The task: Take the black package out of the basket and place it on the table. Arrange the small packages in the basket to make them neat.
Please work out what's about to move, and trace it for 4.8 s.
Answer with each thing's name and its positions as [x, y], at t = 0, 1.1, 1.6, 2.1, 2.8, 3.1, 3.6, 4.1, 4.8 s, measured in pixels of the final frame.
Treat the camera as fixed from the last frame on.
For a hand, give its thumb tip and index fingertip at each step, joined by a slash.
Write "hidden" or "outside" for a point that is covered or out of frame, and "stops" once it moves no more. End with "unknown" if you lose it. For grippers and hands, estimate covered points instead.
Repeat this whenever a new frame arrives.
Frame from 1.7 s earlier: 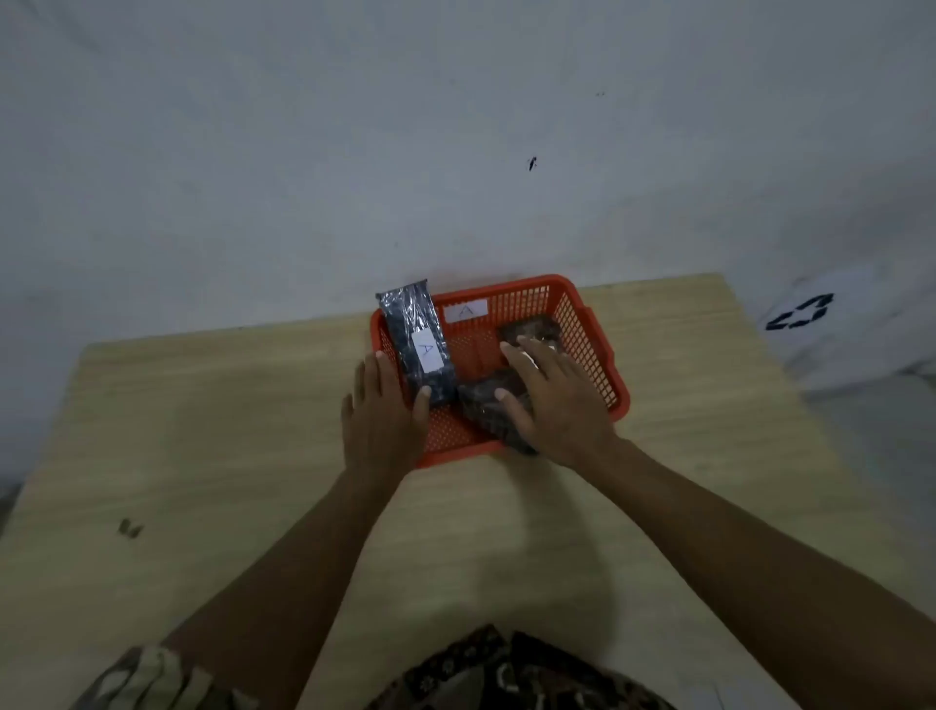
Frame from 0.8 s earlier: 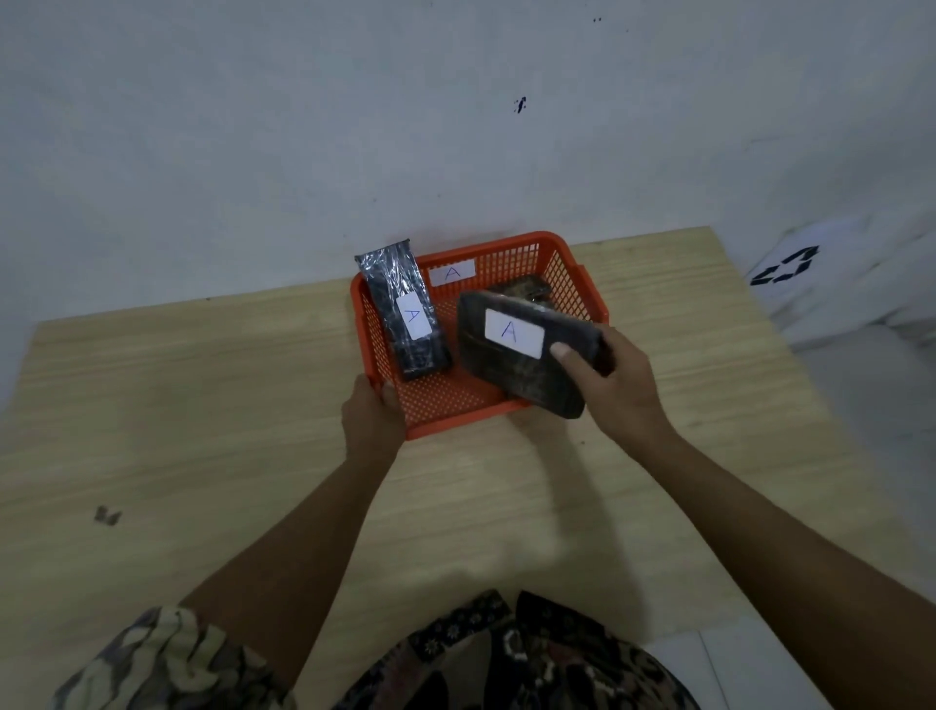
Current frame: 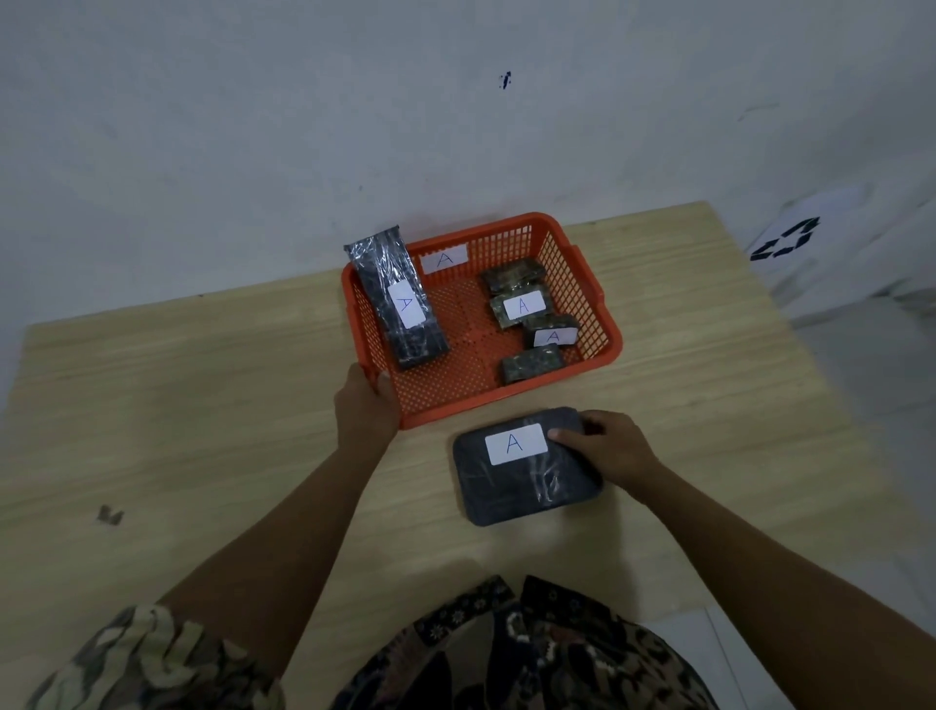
long narrow black package: [396, 297] [399, 273] [432, 308] [436, 330] [445, 321] stops
small dark package with square label: [531, 365] [531, 365] [531, 365] [531, 365] [533, 365] [533, 363] [499, 342] [492, 378] [488, 379]
left hand: [380, 372]/[373, 385] [441, 294]/[364, 281] [460, 335]/[388, 313] [456, 356]/[390, 331] [541, 372]/[524, 349] [537, 372]/[533, 345] [495, 327]/[503, 321] [492, 362]/[485, 372] [522, 333]/[509, 316]
right hand: [548, 434]/[558, 428] [571, 257]/[570, 252] [576, 256]/[568, 262] stops

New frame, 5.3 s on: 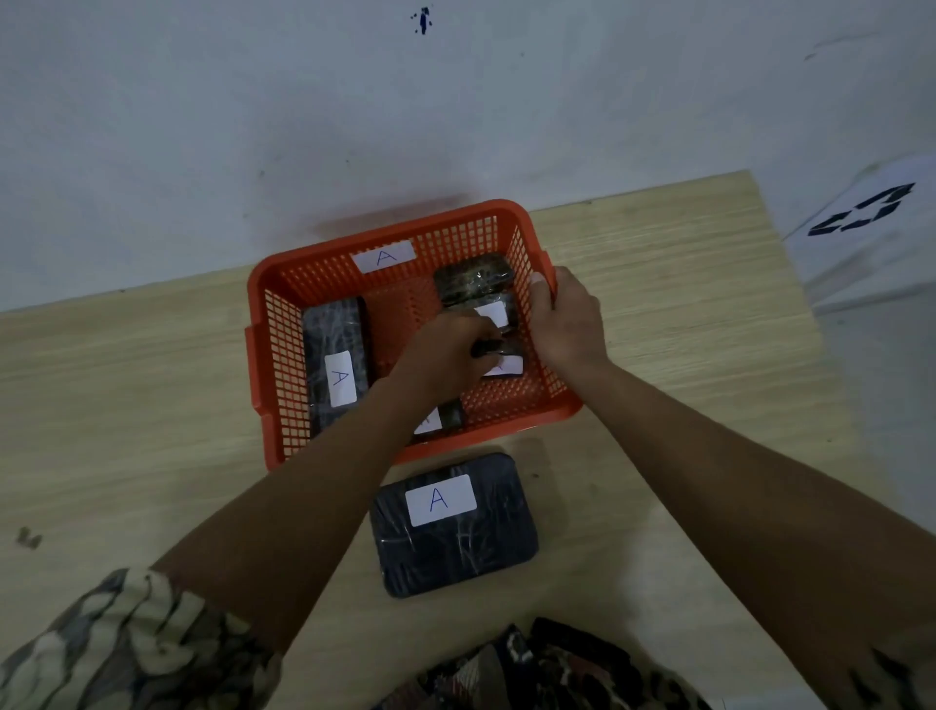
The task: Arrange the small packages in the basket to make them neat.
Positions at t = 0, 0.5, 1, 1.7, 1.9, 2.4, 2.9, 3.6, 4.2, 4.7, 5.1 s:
small dark package with wide label: [497, 359] [414, 347] [419, 374] [417, 378] stops
small shiny olive package: [484, 315] [484, 315] [484, 315] [484, 315] [484, 315] [475, 325] [422, 331] [413, 348] stops
small shiny brown package: [472, 277] [472, 277] [472, 277] [472, 277] [472, 277] [472, 277] [472, 277] [472, 277] [473, 277] [467, 279] [453, 268]
left hand: [500, 354]/[495, 334] [407, 332]/[414, 324] [416, 355]/[420, 350] [424, 356]/[425, 352] [452, 312]/[442, 304] [460, 343]/[442, 319] [400, 335]/[407, 311] [408, 353]/[411, 319] [457, 290]/[446, 263] [448, 303]/[457, 272] [431, 291]/[448, 251]

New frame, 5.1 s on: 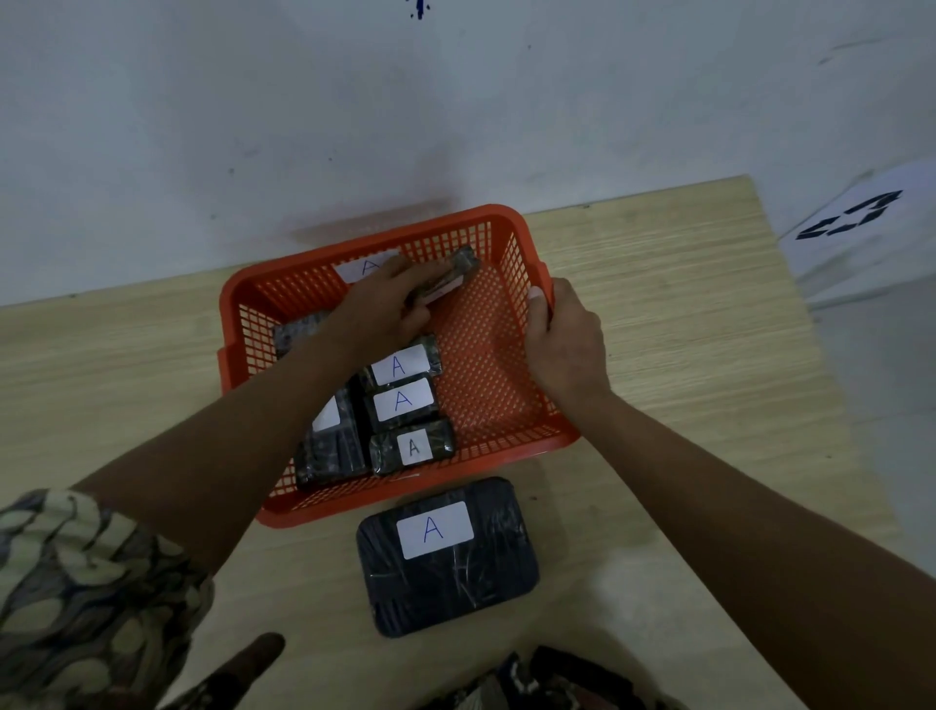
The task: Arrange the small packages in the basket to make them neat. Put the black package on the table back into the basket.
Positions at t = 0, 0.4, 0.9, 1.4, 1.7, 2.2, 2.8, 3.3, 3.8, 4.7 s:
large flat black package: [448, 555] [448, 555] [448, 555] [448, 555] [448, 555] [448, 555] [442, 561] [469, 573] [532, 451] [486, 351]
small shiny brown package: [445, 277] [434, 284] [397, 312] [394, 314] [394, 317] stops
left hand: [422, 302]/[440, 258] [417, 285]/[420, 267] [376, 301]/[389, 290] [407, 329]/[399, 289] [397, 332]/[398, 292] [395, 369]/[383, 326] [370, 522]/[364, 478] [373, 509]/[357, 495] [391, 507]/[370, 488] [390, 520]/[364, 498]
right hand: [538, 284]/[535, 292] [537, 285]/[535, 291] [538, 287]/[534, 298] [538, 288]/[535, 296] [538, 287]/[535, 296] [535, 290]/[542, 275] [462, 554]/[469, 518] [477, 609]/[496, 539] [550, 479]/[603, 434] [470, 404]/[509, 327]

